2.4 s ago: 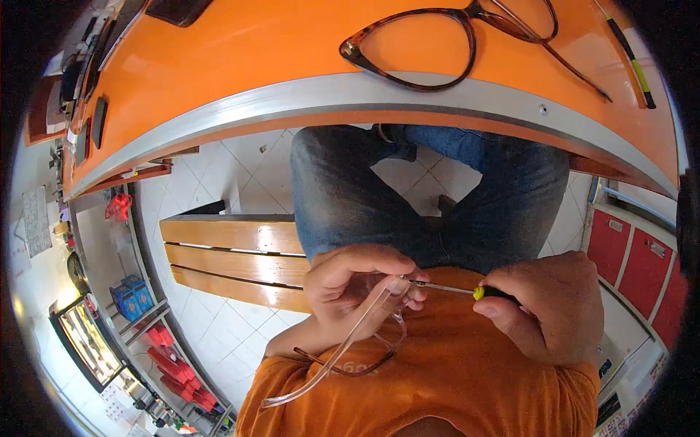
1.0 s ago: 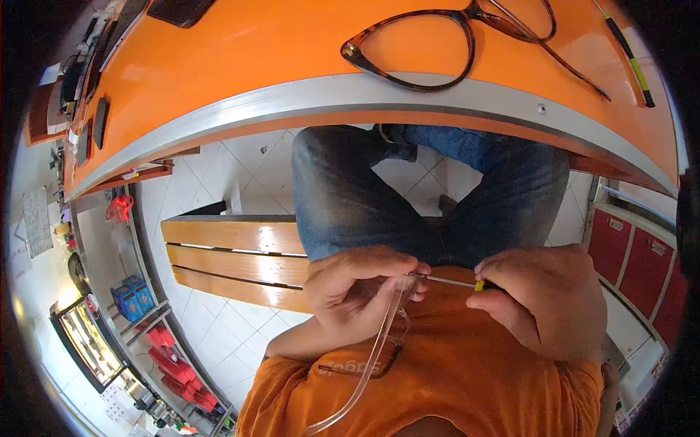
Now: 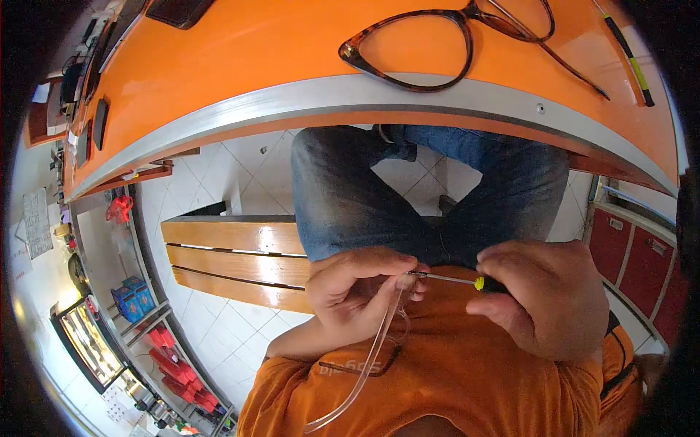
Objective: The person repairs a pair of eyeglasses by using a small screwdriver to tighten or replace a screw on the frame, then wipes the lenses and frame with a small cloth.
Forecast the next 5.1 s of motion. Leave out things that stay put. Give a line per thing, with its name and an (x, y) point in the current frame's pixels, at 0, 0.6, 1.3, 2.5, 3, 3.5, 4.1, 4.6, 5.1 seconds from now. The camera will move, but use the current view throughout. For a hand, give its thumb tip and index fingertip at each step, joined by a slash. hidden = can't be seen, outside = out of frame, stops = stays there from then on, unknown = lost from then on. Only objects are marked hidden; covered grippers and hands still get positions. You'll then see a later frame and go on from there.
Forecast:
clear-framed eyeglasses with one brown temple: (389, 326) (389, 323) (385, 319) (406, 308) (407, 306) (393, 307) (307, 295) (419, 289) (538, 268)
small black and yellow screwdriver: (479, 283) (479, 282) (475, 272) (446, 273) (447, 276) (438, 277) (637, 98) (605, 44) (605, 44)
left hand: (403, 274)/(405, 264) (404, 272)/(408, 261) (401, 263)/(403, 245) (395, 251)/(401, 240) (402, 249)/(408, 240) (391, 254)/(393, 245) (324, 219)/(320, 217) (380, 178)/(409, 172) (551, 255)/(552, 253)
right hand: (473, 313)/(500, 278) (471, 318)/(491, 275) (473, 295)/(503, 272) (444, 284)/(443, 271) (449, 280)/(441, 282) (447, 280)/(438, 294) (635, 135)/(637, 100) (650, 247)/(657, 248) (558, 288)/(563, 286)

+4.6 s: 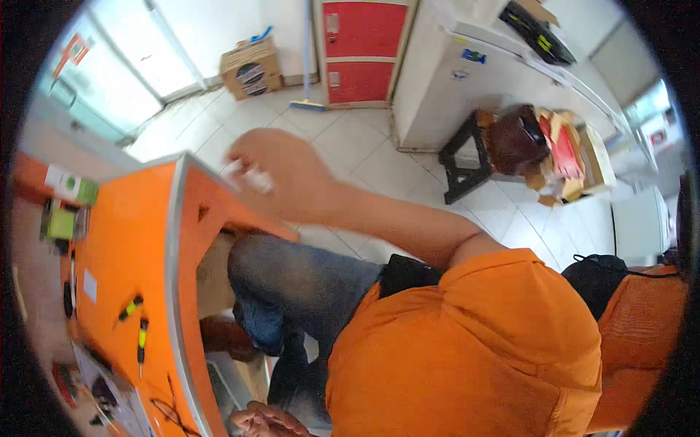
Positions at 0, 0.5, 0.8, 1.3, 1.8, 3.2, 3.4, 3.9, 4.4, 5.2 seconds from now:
clear-framed eyeglasses with one brown temple: (295, 429) (264, 379) (276, 388) (276, 386) hidden hidden (306, 426) outside outside (281, 435)
thin metal file with black and yellow handle: hidden hidden hidden hidden hidden (528, 35) (476, 36) (339, 360) (288, 406) (280, 401)
left hand: (255, 423)/(251, 410) (254, 372)/(257, 361) (266, 381)/(268, 370) (242, 379)/(251, 368) (232, 372)/(255, 360) outside (244, 420)/(239, 417) outside outside (270, 435)/(262, 436)
right hand: (236, 181)/(235, 160) (385, 176)/(384, 166) (373, 185)/(372, 175) (539, 54)/(547, 56) (551, 54)/(554, 55) (535, 37)/(527, 40) (501, 31)/(503, 38) (301, 345)/(312, 347) (308, 405)/(275, 408) (297, 394)/(260, 402)

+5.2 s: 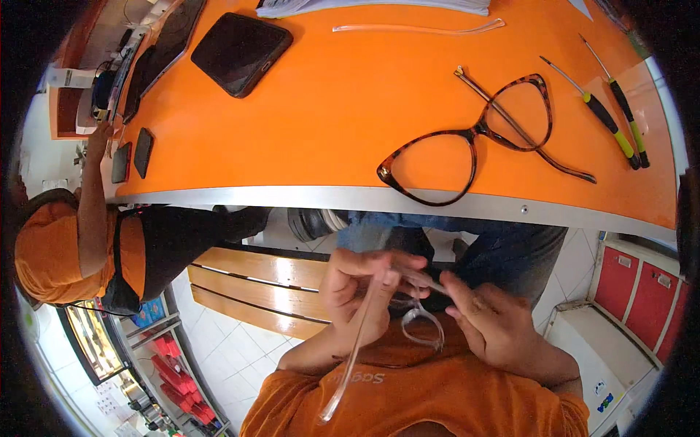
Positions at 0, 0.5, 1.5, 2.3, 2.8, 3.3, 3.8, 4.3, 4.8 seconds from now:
clear-framed eyeglasses with one brown temple: (402, 306) (398, 307) (399, 319) (375, 340) (361, 338) (368, 350) (379, 355) (368, 300) (371, 302)
thin metal file with black and yellow handle: (451, 295) (441, 307) (439, 312) (477, 263) (460, 305) (466, 309) (455, 337) (426, 322) (420, 326)
left hand: (387, 275)/(378, 260) (381, 288)/(374, 271) (383, 291)/(369, 280) (386, 292)/(376, 283) (391, 307)/(398, 300) (404, 326)/(409, 322) (412, 340)/(423, 338) (362, 291)/(356, 273) (348, 310)/(360, 290)
right hand: (456, 314)/(455, 270) (457, 326)/(444, 293) (442, 330)/(439, 300) (456, 283)/(456, 302) (457, 316)/(483, 305) (470, 315)/(498, 301) (458, 339)/(483, 316) (432, 331)/(431, 336) (420, 338)/(434, 338)

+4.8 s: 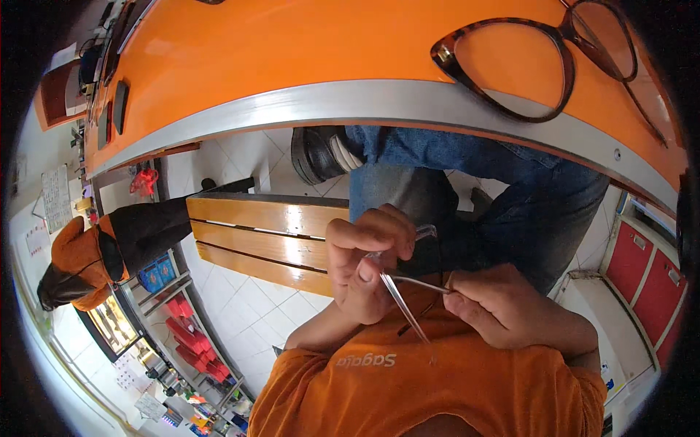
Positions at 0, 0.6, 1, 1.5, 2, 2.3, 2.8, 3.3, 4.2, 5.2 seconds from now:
clear-framed eyeglasses with one brown temple: (396, 262) (398, 258) (402, 259) (404, 264) (411, 270) (413, 269) (417, 263) (410, 264) stops
thin metal file with black and yellow handle: (448, 291) (450, 291) (467, 305) (467, 302) (475, 303) (476, 304) (468, 302) (470, 313) (470, 316) (476, 310)
left hand: (366, 273)/(382, 246) (382, 273)/(387, 245) (386, 279)/(376, 253) (402, 298)/(392, 268) (404, 298)/(403, 272) (408, 297)/(405, 269) (413, 290)/(401, 267) (419, 321)/(403, 280) (425, 336)/(406, 286) (437, 332)/(414, 286)
right hand: (448, 305)/(464, 305) (451, 307)/(464, 307) (471, 323)/(489, 324) (469, 318)/(490, 321) (481, 316)/(502, 320) (479, 315)/(502, 321) (469, 314)/(488, 322) (469, 324)/(493, 329) (469, 325)/(489, 329) (475, 320)/(498, 326)

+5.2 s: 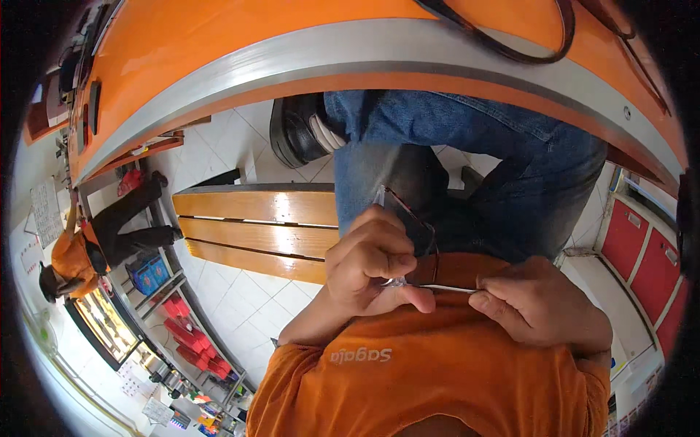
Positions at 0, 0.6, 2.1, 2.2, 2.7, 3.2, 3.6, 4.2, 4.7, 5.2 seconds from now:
clear-framed eyeglasses with one brown temple: (398, 246) (402, 249) (387, 234) (385, 238) (383, 236) (378, 238) (393, 233) (384, 282) (402, 295) (404, 294)
thin metal file with black and yellow handle: (475, 291) (465, 284) (491, 269) (491, 271) (497, 271) (482, 269) (486, 260) (472, 260) (463, 272) (459, 265)
left hand: (434, 316)/(405, 267) (438, 294)/(403, 257) (424, 272)/(399, 246) (425, 273)/(401, 246) (423, 268)/(413, 236) (420, 265)/(395, 231) (425, 263)/(393, 225) (339, 212)/(360, 210) (379, 232)/(393, 248) (375, 230)/(393, 252)
right hand: (474, 301)/(498, 306) (464, 296)/(479, 298) (510, 286)/(507, 271) (511, 286)/(508, 275) (525, 287)/(527, 270) (507, 292)/(505, 278) (488, 277)/(489, 263) (485, 282)/(486, 265) (487, 292)/(480, 276) (470, 289)/(473, 279)

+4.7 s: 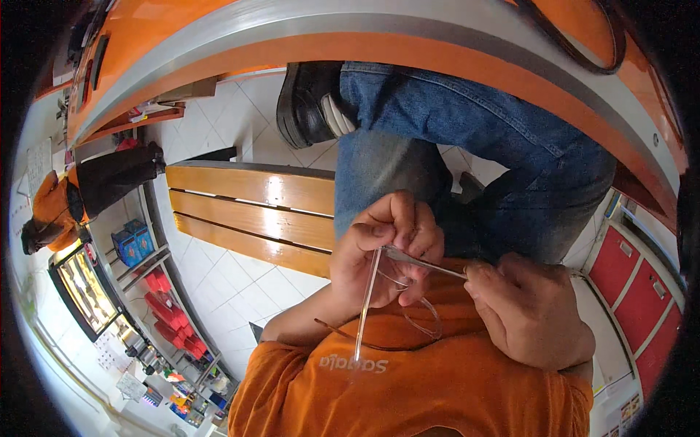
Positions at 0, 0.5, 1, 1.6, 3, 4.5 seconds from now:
clear-framed eyeglasses with one brown temple: (398, 293) (401, 292) (402, 291) (386, 292) (406, 273) (401, 262)
thin metal file with black and yellow handle: (462, 276) (457, 269) (457, 279) (492, 245) (469, 268) (457, 254)
left hand: (382, 224)/(394, 242) (378, 222)/(394, 248) (383, 222)/(404, 249) (357, 223)/(383, 248) (400, 239)/(407, 215) (420, 227)/(407, 225)
right hand: (483, 299)/(479, 282) (465, 294)/(470, 284) (465, 299)/(474, 292) (491, 261)/(492, 264) (467, 283)/(488, 281) (455, 268)/(474, 270)

